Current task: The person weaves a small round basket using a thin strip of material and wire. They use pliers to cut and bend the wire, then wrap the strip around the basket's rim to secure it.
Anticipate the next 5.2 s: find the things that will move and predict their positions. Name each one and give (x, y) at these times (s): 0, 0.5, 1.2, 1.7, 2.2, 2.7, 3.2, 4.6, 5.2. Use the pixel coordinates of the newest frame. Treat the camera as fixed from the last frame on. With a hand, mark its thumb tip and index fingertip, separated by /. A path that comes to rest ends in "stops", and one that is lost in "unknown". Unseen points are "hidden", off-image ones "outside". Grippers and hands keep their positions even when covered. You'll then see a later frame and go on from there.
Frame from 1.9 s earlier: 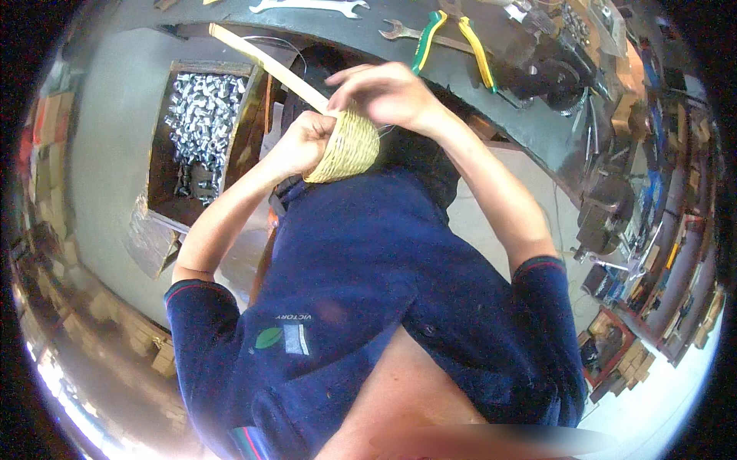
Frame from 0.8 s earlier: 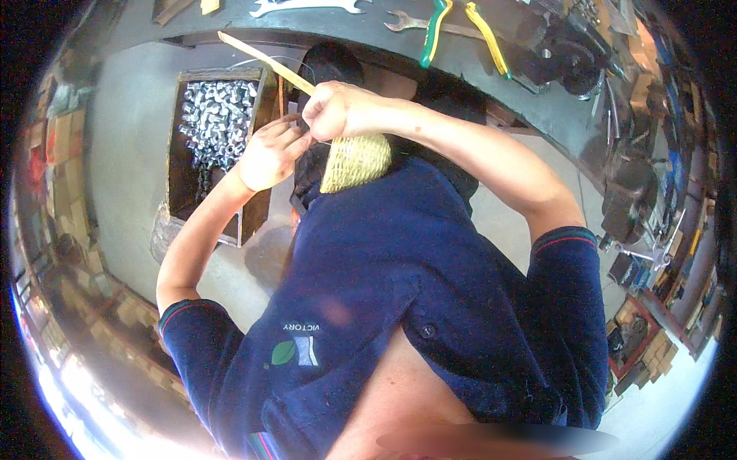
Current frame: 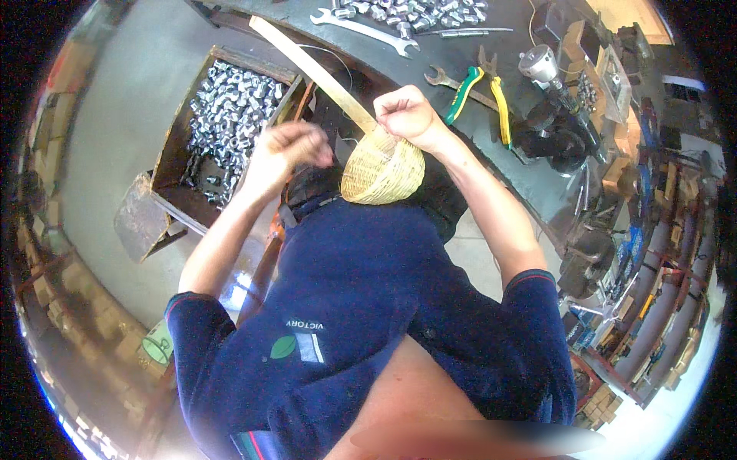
small woven basket with bamboo strip handle: (382, 168) (377, 175) (380, 186) (389, 204) (403, 201) (400, 216) (423, 220) (418, 204) (396, 192)
thin metal wire: (340, 60) (343, 66) (336, 69) (329, 86) (338, 87) (319, 158) (366, 141) (373, 112) (342, 114)
left hand: (321, 138)/(329, 139) (349, 134)/(367, 129) (374, 160)/(386, 163) (419, 199)/(425, 199) (433, 218)/(422, 222) (429, 205)/(430, 206) (467, 211)/(468, 215) (454, 219)/(455, 221) (422, 206)/(425, 207)
right hand: (378, 122)/(390, 129) (371, 125)/(379, 131) (393, 147)/(407, 141) (451, 184)/(432, 172) (473, 170)/(422, 150) (412, 164)/(429, 174) (482, 172)/(473, 177) (478, 153)/(468, 168) (415, 137)/(431, 153)

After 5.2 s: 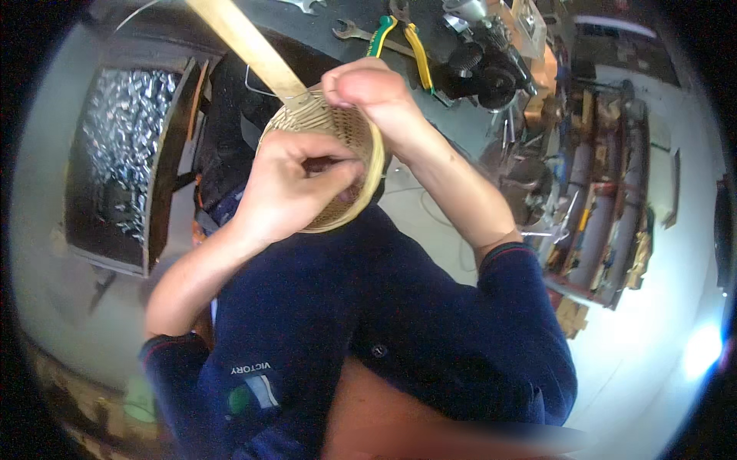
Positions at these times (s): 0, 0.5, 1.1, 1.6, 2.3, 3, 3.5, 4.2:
small woven basket with bamboo strip handle: (325, 159) (309, 165) (305, 166) (304, 174) (300, 174) (298, 173) (301, 176) (295, 178)
thin metal wire: (248, 83) (159, 23) (172, 17) (178, 19) (175, 25) (199, 15) (202, 10) (196, 18)
left hand: (359, 168)/(362, 167) (312, 158)/(313, 157) (309, 167)/(307, 162) (309, 178)/(308, 170) (297, 171)/(299, 168) (291, 162)/(302, 155) (295, 161)/(307, 155) (289, 173)/(298, 179)
right hand: (338, 91)/(355, 107) (287, 86)/(307, 104) (279, 91)/(278, 109) (281, 92)/(289, 110) (274, 93)/(276, 109) (277, 90)/(273, 105) (279, 91)/(288, 106) (270, 104)/(261, 108)

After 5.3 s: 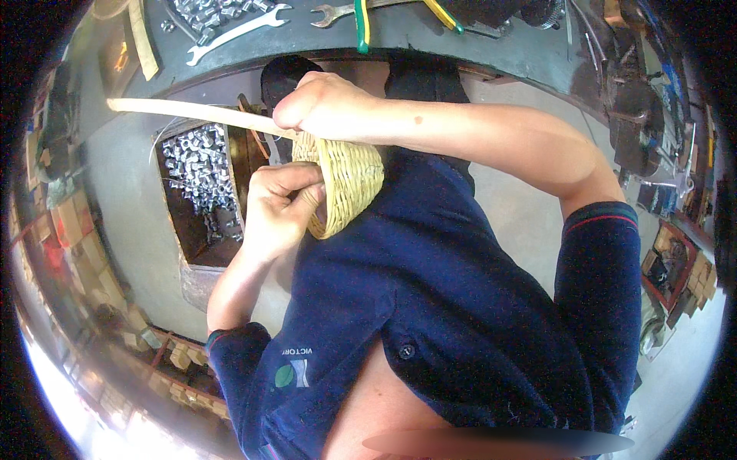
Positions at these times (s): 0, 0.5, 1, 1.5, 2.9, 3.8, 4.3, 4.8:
small woven basket with bamboo strip handle: (340, 182) (340, 178) (341, 176) (339, 181) (324, 154) (320, 153) stops
thin metal wire: (168, 124) (173, 114) (174, 117) (171, 125) (258, 80) (274, 70) (285, 61) (282, 65)
left hand: (320, 187)/(326, 184) (318, 185)/(324, 177) (319, 182)/(329, 173) (316, 183)/(326, 174) (369, 189)/(364, 179) (368, 193)/(363, 183) (370, 203)/(365, 192) (375, 186)/(370, 177)
right hand: (289, 120)/(299, 127) (285, 128)/(288, 123) (286, 124)/(298, 122) (292, 117)/(305, 124) (338, 90)/(374, 99) (334, 112)/(374, 101) (343, 120)/(375, 100) (324, 118)/(370, 99)

